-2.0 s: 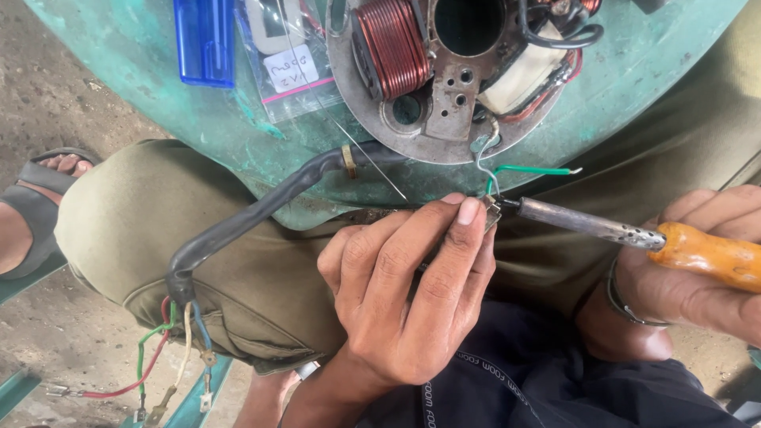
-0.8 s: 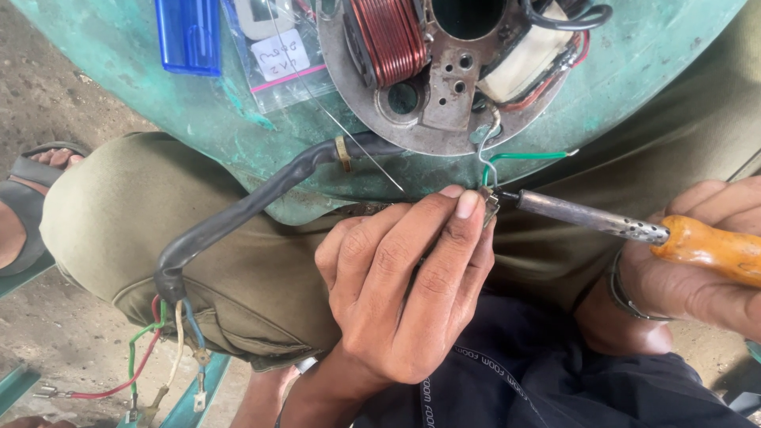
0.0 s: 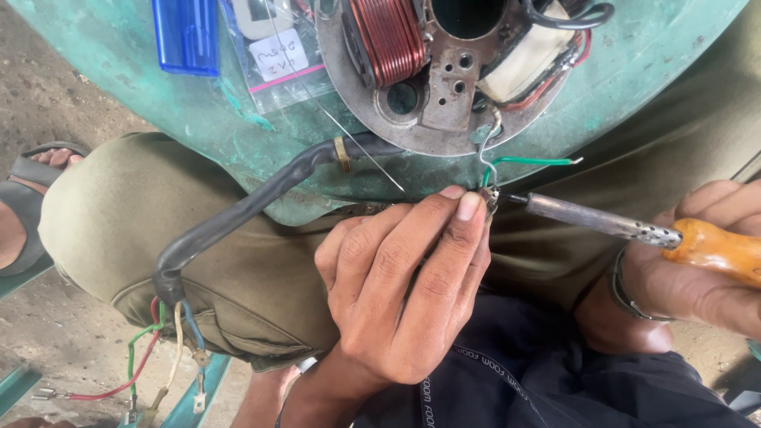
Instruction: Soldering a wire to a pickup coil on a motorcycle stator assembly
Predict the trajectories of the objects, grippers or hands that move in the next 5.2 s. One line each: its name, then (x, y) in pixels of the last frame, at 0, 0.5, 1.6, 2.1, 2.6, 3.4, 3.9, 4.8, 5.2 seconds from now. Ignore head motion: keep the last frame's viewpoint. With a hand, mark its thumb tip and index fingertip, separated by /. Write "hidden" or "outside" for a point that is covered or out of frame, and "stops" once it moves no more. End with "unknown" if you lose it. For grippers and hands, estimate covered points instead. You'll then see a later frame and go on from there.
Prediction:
right hand: outside/(711, 247) (720, 318)/(741, 272) outside/(696, 249) outside/(706, 255) outside/(707, 253) (760, 342)/(709, 253) outside/(709, 254) outside/(706, 256) outside/(706, 253)

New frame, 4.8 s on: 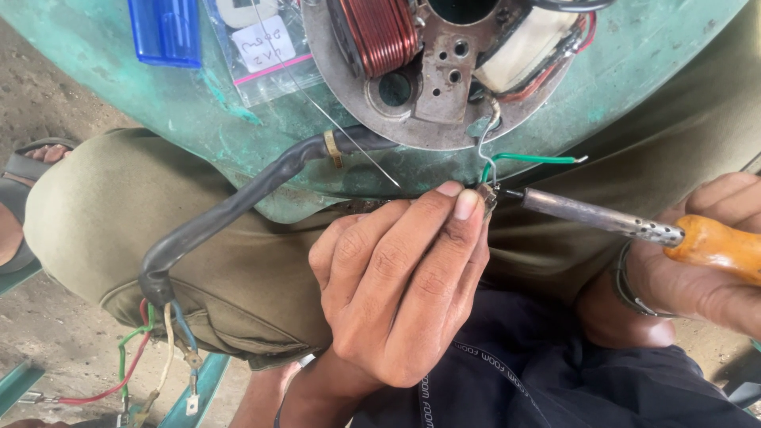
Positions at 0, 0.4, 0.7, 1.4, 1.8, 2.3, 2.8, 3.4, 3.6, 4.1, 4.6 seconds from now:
right hand: outside/(711, 252) outside/(712, 248) outside/(713, 246) outside/(711, 246) outside/(709, 249) outside/(716, 247) (758, 326)/(740, 228) (741, 335)/(759, 270) (657, 276)/outside (633, 267)/outside (636, 271)/outside

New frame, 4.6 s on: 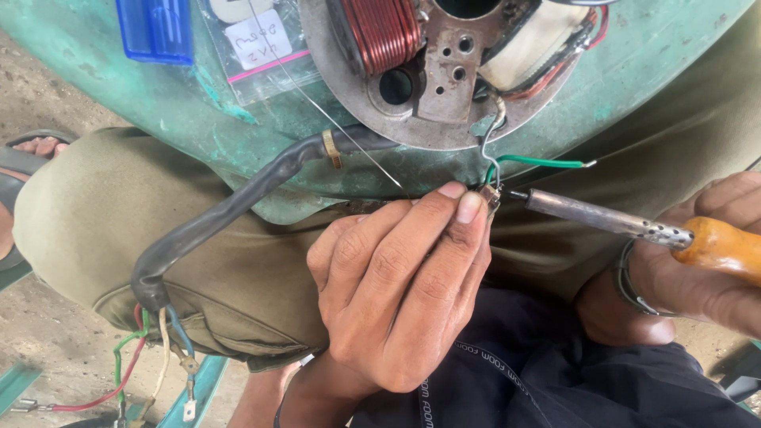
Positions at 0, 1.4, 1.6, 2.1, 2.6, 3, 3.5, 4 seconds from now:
right hand: (637, 269)/outside (716, 300)/(735, 258) (756, 324)/(730, 255) (743, 321)/outside outside/(712, 253) outside/(714, 247) outside/(711, 255) outside/(713, 248)

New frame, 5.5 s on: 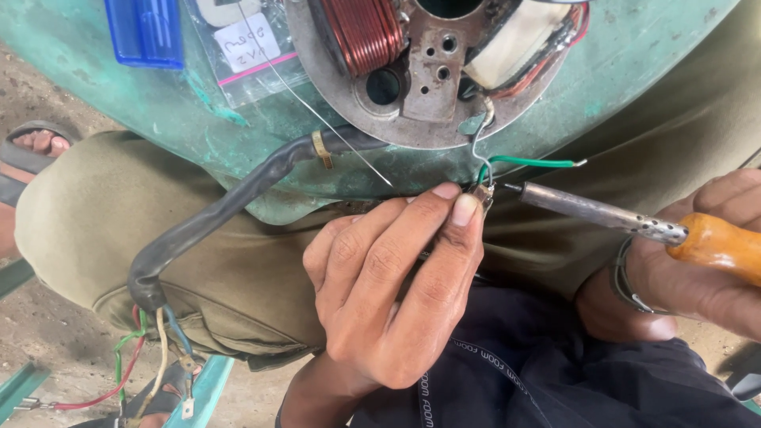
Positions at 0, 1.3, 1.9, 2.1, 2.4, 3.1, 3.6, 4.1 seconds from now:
orange-handled soldering iron: (675, 234) (678, 234) (691, 221) (691, 218) (681, 216) (674, 207) (673, 210) (678, 206)
small pickup coil with green wire: (482, 200) (483, 203) (481, 205) (482, 205) (481, 214) (476, 222) stops
left hand: (470, 196)/(471, 209) (481, 197)/(466, 206) (476, 203)/(462, 204) (475, 200)/(474, 205) (479, 216)/(464, 205) (480, 221)/(455, 200) stops
right hand: (727, 342)/outside (707, 295)/outside outside/(723, 240) outside/(732, 242) outside/(727, 238) outside/(727, 231) outside/(720, 231) outside/(724, 230)

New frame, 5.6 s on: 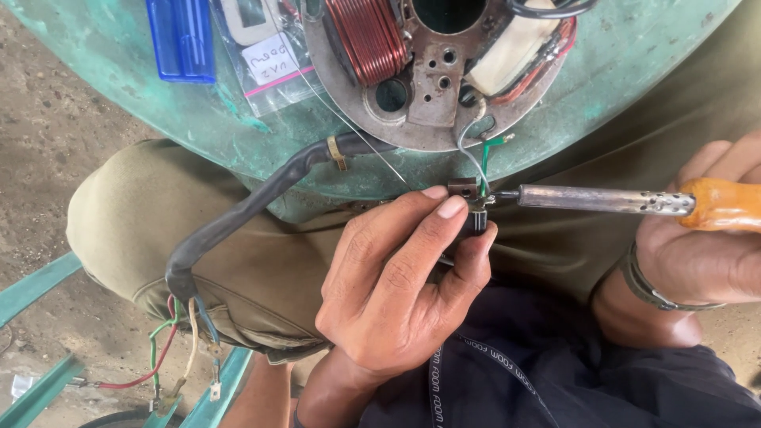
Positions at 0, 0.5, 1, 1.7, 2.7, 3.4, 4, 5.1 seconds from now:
right hand: outside/(733, 232) outside/(737, 232) outside/(743, 228) outside/(741, 223) outside/(737, 224) outside/(741, 225) outside/(730, 227) outside/(744, 244)

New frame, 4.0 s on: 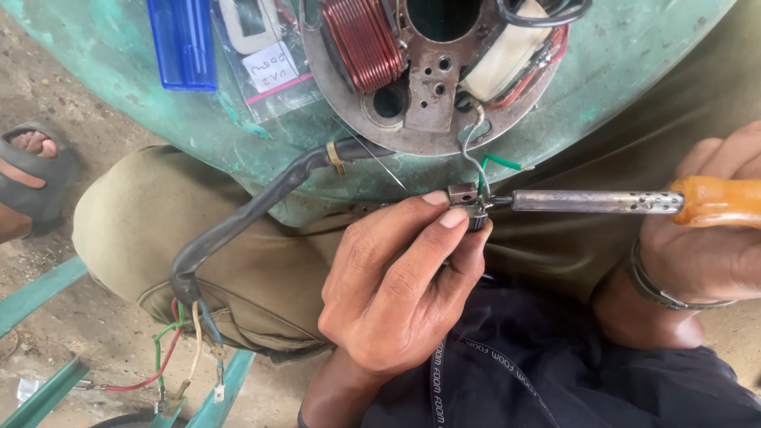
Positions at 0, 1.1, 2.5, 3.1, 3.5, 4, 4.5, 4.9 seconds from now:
orange-handled soldering iron: (672, 202) (685, 207) (677, 211) stops
left hand: (476, 221)/(455, 217) (478, 216)/(456, 223) (466, 222)/(474, 232) (462, 220)/(474, 231) (461, 218)/(477, 231) (457, 221)/(473, 232) stops
right hand: outside/(729, 226) outside/(742, 243) outside/(738, 247) outside/(731, 235) outside/(712, 182) outside/(712, 227) outside/(702, 204) outside/(698, 194)

